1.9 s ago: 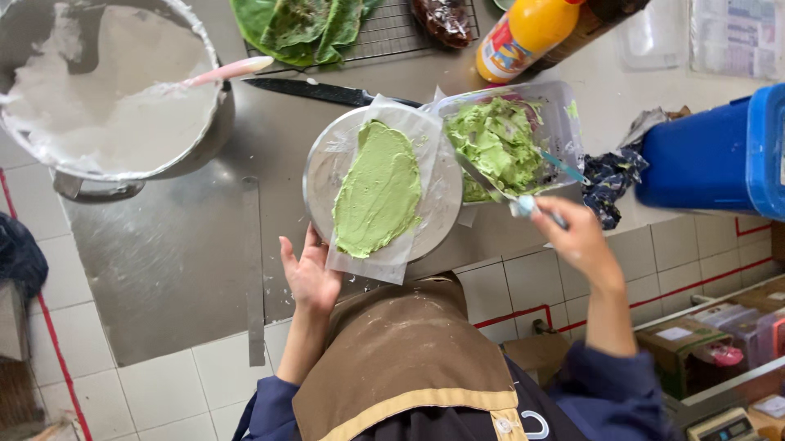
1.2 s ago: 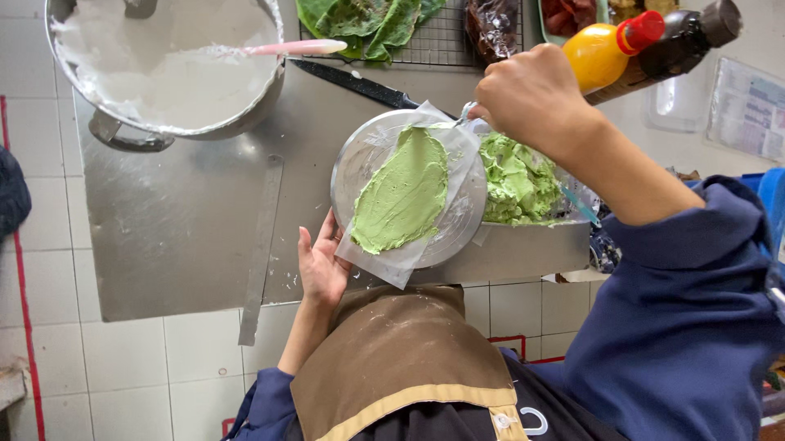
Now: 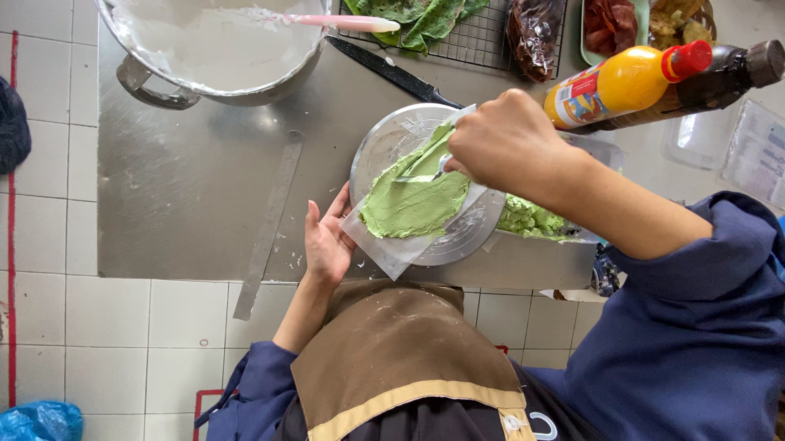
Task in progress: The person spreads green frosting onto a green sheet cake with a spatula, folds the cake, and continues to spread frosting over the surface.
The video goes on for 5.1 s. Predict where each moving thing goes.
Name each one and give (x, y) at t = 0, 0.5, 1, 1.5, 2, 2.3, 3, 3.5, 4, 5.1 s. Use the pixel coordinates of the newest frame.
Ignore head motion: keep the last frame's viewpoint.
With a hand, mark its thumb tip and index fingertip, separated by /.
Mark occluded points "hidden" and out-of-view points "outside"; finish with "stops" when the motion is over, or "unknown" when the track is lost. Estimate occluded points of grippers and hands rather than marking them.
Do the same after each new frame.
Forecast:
offset spatula with light blue handle: (437, 174) (401, 202) (462, 194) (570, 264) (588, 305) (584, 238) (554, 228) (538, 223) (519, 212) (500, 181)
parchment sheet with green frosted layer: (417, 190) (413, 195) (422, 193) (422, 191) (420, 190) (426, 192) (430, 181) stops
left hand: (309, 199)/(352, 184) (309, 198)/(354, 183) (309, 203)/(354, 187) (309, 203)/(352, 192) (305, 198)/(347, 181) (309, 180)/(353, 165) (367, 194)/(360, 173) (365, 187)/(355, 169) (357, 187)/(350, 169) (365, 177)/(357, 152)
right hand: (451, 175)/(487, 156) (420, 204)/(446, 186) (488, 199)/(488, 178) (576, 286)/(585, 275) (607, 333)/(616, 320) (600, 260)/(612, 242) (573, 250)/(576, 231) (555, 243)/(560, 226) (533, 230)/(540, 214) (512, 203)/(518, 187)

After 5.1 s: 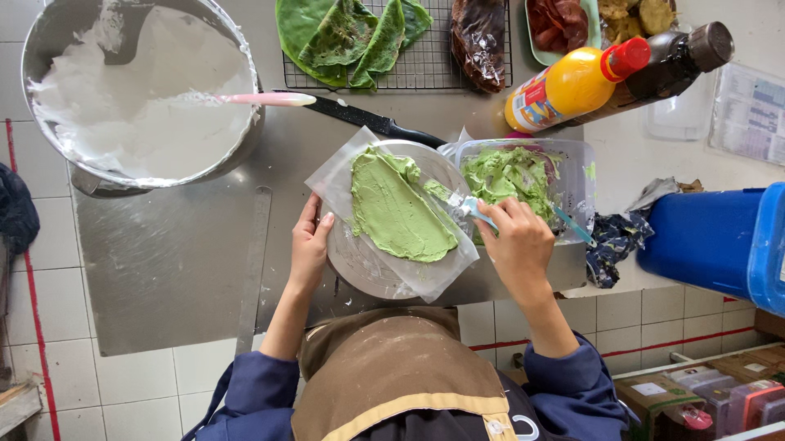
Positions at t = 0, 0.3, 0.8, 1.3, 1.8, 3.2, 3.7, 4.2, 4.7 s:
offset spatula with light blue handle: (461, 202) (456, 194) (469, 220) (456, 197) (488, 192) (459, 207) (521, 235) (508, 281) (512, 239)
left hand: (331, 215)/(320, 190) (331, 214)/(320, 187) (331, 209)/(322, 184) (334, 206)/(325, 182) (318, 217)/(318, 197) (325, 230)/(326, 214) (322, 233)/(325, 221) (316, 228)/(321, 216) (323, 250)/(328, 236)
right hand: (477, 222)/(479, 207) (473, 211)/(476, 198) (485, 238)/(490, 225) (472, 216)/(475, 203) (500, 214)/(510, 195) (467, 230)/(471, 217) (517, 260)/(518, 255) (505, 306)/(512, 305) (519, 258)/(528, 252)

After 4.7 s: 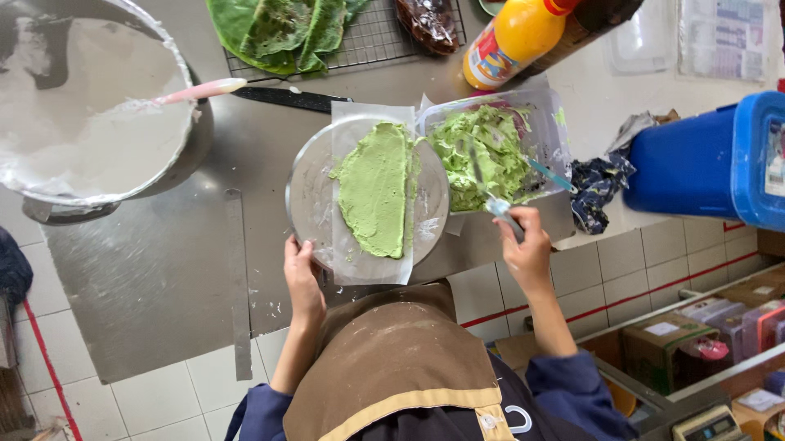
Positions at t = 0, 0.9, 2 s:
offset spatula with light blue handle: (493, 202) (469, 135) (436, 143)
left hand: (306, 243)/(310, 229) (319, 239)/(314, 219) (267, 238)/(299, 206)
right hand: (503, 219)/(512, 212) (483, 137)/(493, 129) (446, 145)/(458, 129)

